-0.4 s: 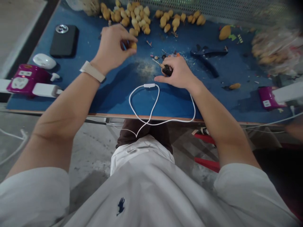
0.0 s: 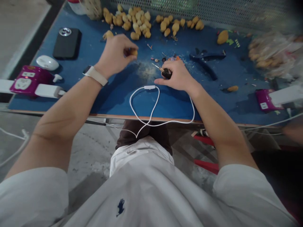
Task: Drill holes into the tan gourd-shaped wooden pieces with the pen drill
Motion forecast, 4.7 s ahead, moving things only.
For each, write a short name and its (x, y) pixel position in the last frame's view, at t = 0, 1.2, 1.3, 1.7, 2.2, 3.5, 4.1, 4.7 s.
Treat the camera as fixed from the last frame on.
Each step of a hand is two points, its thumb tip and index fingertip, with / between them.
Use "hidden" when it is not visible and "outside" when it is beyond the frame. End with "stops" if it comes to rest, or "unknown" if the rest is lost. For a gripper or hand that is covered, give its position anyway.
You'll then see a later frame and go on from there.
tan gourd-shaped wooden piece: (133, 53) (141, 62) (141, 62) (142, 63) (141, 65) (141, 67) (143, 72) (140, 69)
black pen drill with white cord: (166, 73) (166, 72) (166, 72) (165, 74) (157, 86) (163, 74) stops
left hand: (138, 59)/(140, 54) (150, 71)/(142, 61) (151, 73)/(143, 62) (150, 73)/(144, 62) (147, 73)/(143, 65) (143, 75)/(148, 69) (145, 79)/(149, 72) (144, 73)/(140, 73)
right hand: (149, 84)/(162, 78) (150, 79)/(166, 77) (150, 80)/(165, 78) (149, 85)/(156, 80) (146, 90)/(147, 88) (150, 80)/(152, 76) (153, 77)/(155, 75) (150, 76)/(152, 75)

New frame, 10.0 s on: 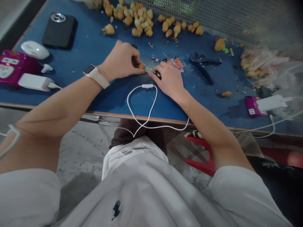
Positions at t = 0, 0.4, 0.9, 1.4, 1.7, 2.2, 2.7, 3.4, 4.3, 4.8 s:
left hand: (144, 71)/(137, 69) (144, 69)/(138, 68) (143, 70)/(138, 69) (142, 70)/(140, 68) (141, 70)/(142, 66) (141, 70)/(143, 66) (141, 69)/(144, 66) (143, 70)/(145, 66) (141, 70)/(143, 65) (141, 71)/(142, 66)

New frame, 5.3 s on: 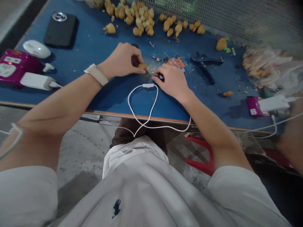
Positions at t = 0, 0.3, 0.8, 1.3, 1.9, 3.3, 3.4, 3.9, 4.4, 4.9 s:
right hand: (148, 77)/(153, 77) (149, 75)/(153, 75) (148, 71)/(152, 73) (148, 71)/(154, 72) (149, 73)/(152, 72) (148, 74)/(156, 73) stops

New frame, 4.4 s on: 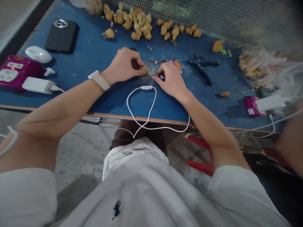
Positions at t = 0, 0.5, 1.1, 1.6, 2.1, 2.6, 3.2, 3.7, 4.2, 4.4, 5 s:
left hand: (144, 74)/(142, 69) (145, 73)/(143, 70) (146, 72)/(145, 69) (145, 72)/(146, 68) (144, 72)/(146, 67) (145, 72)/(146, 67) (150, 69)/(145, 66) (146, 72)/(144, 67) (148, 74)/(143, 68) (146, 74)/(139, 68) (143, 73)/(137, 69)

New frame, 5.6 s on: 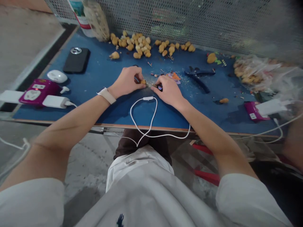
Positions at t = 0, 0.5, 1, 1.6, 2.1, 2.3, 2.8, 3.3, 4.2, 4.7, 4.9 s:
left hand: (148, 87)/(139, 82) (148, 87)/(140, 82) (144, 87)/(138, 83) (144, 87)/(138, 83) (145, 87)/(138, 84) (144, 87)/(138, 83) (143, 88)/(139, 83) (145, 86)/(146, 82) stops

